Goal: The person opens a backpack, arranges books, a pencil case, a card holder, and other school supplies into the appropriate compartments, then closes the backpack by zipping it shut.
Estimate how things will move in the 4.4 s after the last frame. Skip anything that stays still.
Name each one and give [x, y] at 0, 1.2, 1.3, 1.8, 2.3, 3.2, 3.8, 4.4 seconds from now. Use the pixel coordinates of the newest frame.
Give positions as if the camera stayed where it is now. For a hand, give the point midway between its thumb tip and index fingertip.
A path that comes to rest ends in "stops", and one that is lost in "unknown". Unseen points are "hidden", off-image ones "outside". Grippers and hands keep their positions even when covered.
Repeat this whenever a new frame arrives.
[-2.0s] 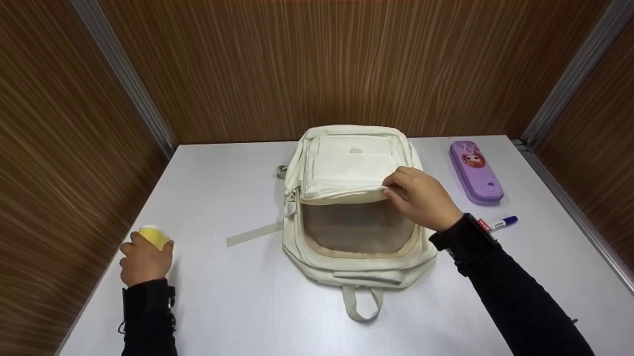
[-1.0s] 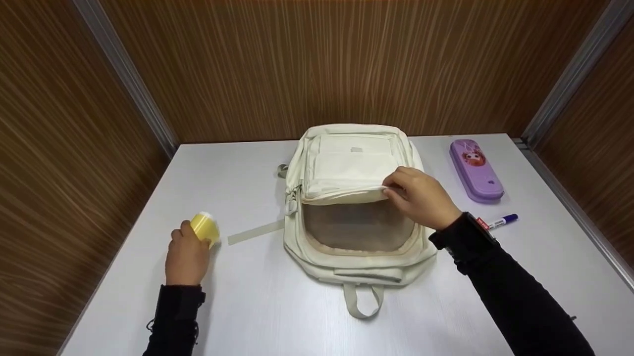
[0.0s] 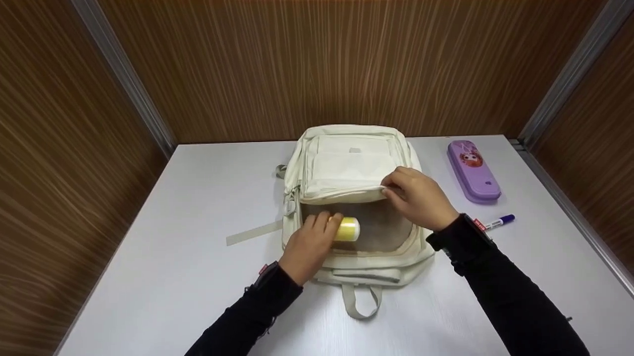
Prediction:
yellow cylindrical container: [345, 229] [353, 213] [352, 210] [348, 202] hidden hidden hidden hidden
left hand: [335, 222] [343, 208] [342, 207] [351, 193] [344, 189] [318, 206] [339, 213] unknown
right hand: [389, 188] [391, 186] [392, 186] [393, 186] [393, 186] [391, 207] [398, 218] unknown

